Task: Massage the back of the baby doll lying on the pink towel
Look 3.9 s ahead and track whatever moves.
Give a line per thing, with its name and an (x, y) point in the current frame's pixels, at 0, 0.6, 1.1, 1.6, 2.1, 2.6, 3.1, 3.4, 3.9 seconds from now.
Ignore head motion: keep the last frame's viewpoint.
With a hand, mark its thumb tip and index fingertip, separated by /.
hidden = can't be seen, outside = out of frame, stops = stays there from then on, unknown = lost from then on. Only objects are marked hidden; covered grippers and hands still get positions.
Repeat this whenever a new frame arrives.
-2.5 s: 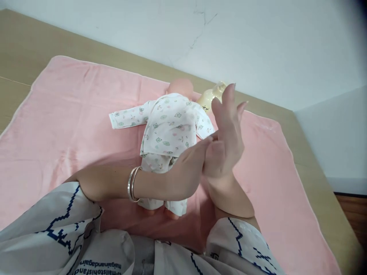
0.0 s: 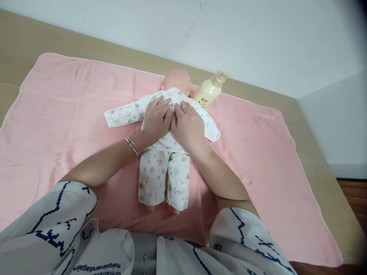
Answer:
left hand: (171, 108)/(174, 105) (171, 108)/(173, 105) (173, 109)/(174, 109) (172, 107)/(171, 98) (168, 109)/(171, 108) (168, 110)/(172, 109) (172, 108)/(173, 98) (170, 110)/(174, 108) (170, 108)/(171, 99)

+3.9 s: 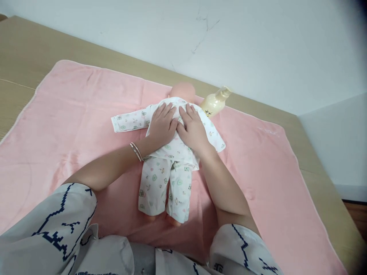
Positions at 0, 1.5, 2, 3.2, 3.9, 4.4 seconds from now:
left hand: (176, 118)/(177, 109) (174, 116)/(175, 107) (175, 115)/(177, 109) (191, 107)/(197, 107) (206, 74)/(214, 79) (176, 88)/(201, 98)

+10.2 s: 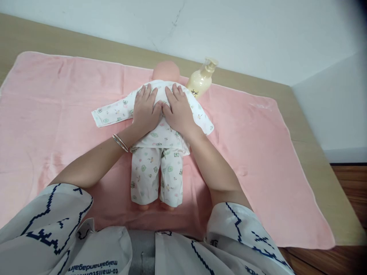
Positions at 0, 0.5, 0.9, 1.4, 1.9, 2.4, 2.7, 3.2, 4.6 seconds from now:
left hand: (162, 101)/(159, 89) (160, 103)/(158, 93) (160, 103)/(162, 102) (161, 104)/(162, 100) (160, 104)/(161, 94) (161, 108)/(164, 105) (162, 104)/(161, 93) (158, 105)/(157, 97) (161, 103)/(159, 94)
right hand: (164, 103)/(166, 88) (166, 104)/(168, 93) (164, 105)/(165, 95) (164, 108)/(163, 92) (164, 107)/(162, 90) (166, 110)/(161, 102) (165, 106)/(165, 89) (165, 106)/(165, 93) (163, 105)/(164, 90)

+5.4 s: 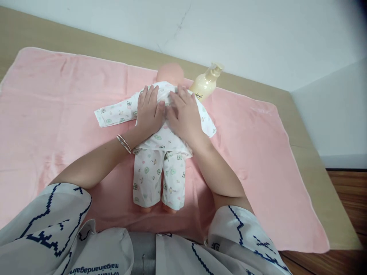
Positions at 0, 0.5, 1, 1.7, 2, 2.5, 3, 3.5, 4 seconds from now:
left hand: (162, 102)/(159, 87) (160, 102)/(159, 90) (162, 104)/(161, 93) (159, 104)/(159, 92) (157, 102)/(161, 94) (178, 39)/(185, 46) (182, 36)/(196, 47) (162, 70)/(184, 72) (157, 52)/(182, 65)
right hand: (167, 108)/(166, 93) (168, 110)/(167, 94) (166, 112)/(163, 100) (164, 111)/(161, 99) (164, 110)/(161, 99) (220, 75)/(238, 36) (203, 78)/(210, 56) (199, 84)/(207, 57) (201, 84)/(204, 60)

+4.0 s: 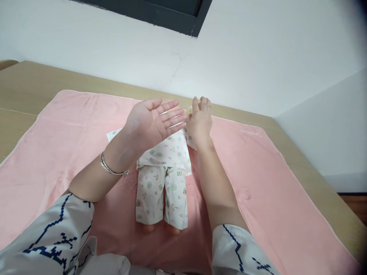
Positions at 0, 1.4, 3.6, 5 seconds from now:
left hand: (161, 96)/(178, 103) (181, 110)/(215, 114) (169, 121)/(174, 118) (162, 128)/(163, 122)
right hand: (194, 114)/(194, 98) (178, 155)/(187, 100) (177, 124)/(170, 126) (167, 130)/(168, 120)

